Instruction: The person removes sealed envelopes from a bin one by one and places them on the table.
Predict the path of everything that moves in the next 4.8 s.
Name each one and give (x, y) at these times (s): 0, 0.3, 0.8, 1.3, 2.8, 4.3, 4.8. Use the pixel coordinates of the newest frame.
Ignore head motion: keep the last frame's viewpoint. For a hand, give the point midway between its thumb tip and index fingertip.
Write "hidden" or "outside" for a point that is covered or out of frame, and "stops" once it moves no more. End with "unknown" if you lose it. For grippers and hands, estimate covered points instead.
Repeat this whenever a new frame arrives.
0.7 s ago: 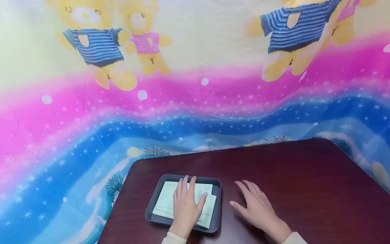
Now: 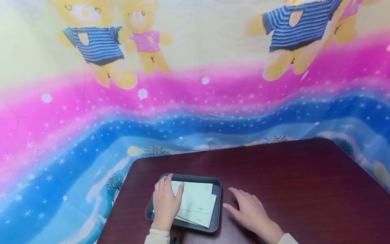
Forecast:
dark gray plastic tray: (184, 202) (184, 202) (184, 202) (185, 202) (192, 198) stops
left hand: (179, 179) (169, 180) (156, 186) (149, 193) (158, 197) (157, 201) (155, 202)
right hand: (229, 197) (226, 201) (223, 205) (221, 210) (228, 204) stops

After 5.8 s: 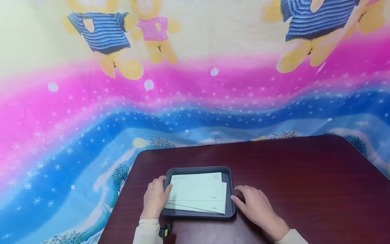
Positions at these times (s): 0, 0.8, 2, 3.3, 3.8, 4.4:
left hand: (170, 182) (183, 180) (190, 182) (196, 184) stops
right hand: (236, 195) (228, 193) (214, 189) (212, 186) stops

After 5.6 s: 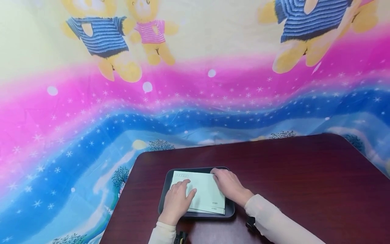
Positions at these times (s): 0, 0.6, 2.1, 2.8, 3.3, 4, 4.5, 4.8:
pale green envelope: (199, 189) (204, 186) (221, 176) (230, 174) (238, 168) (255, 163) (268, 164) (273, 167)
left hand: (195, 186) (196, 186) (204, 186) (211, 185) (217, 184) (224, 186) (229, 187) (231, 188)
right hand: (213, 176) (219, 174) (239, 166) (249, 163) (259, 159) (278, 154) (290, 155) (296, 158)

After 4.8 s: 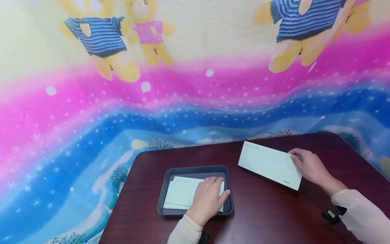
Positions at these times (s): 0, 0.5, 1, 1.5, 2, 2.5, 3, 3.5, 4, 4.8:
pale green envelope: (270, 165) (279, 168) (286, 171) (286, 173) (286, 172) (286, 172) (287, 172) (292, 171) (295, 167) (299, 162)
left hand: (228, 186) (232, 188) (234, 189) (234, 189) (237, 191) (244, 191) (250, 194) (255, 195) (258, 198) (260, 199)
right hand: (292, 156) (301, 159) (309, 162) (307, 163) (292, 170) (282, 173) (278, 176) (282, 176) (286, 174) (291, 171)

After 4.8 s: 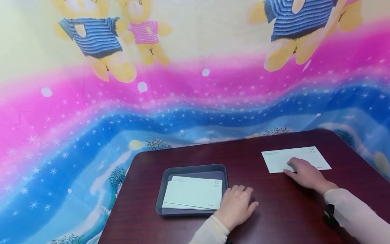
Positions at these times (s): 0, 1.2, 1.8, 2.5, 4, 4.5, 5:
pale green envelope: (296, 160) (306, 155) (311, 154) stops
left hand: (257, 197) (261, 197) (263, 196) (266, 197) (251, 190) (244, 189) (236, 187)
right hand: (288, 168) (299, 162) (305, 161) (307, 161) (276, 165) (270, 171) (262, 175)

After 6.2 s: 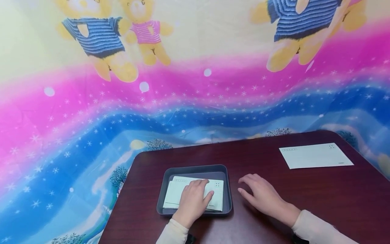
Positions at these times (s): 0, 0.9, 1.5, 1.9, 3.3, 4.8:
left hand: (212, 187) (196, 189) (190, 188) (188, 189) stops
right hand: (241, 188) (223, 193) (214, 195) (212, 194) (208, 192) (211, 176)

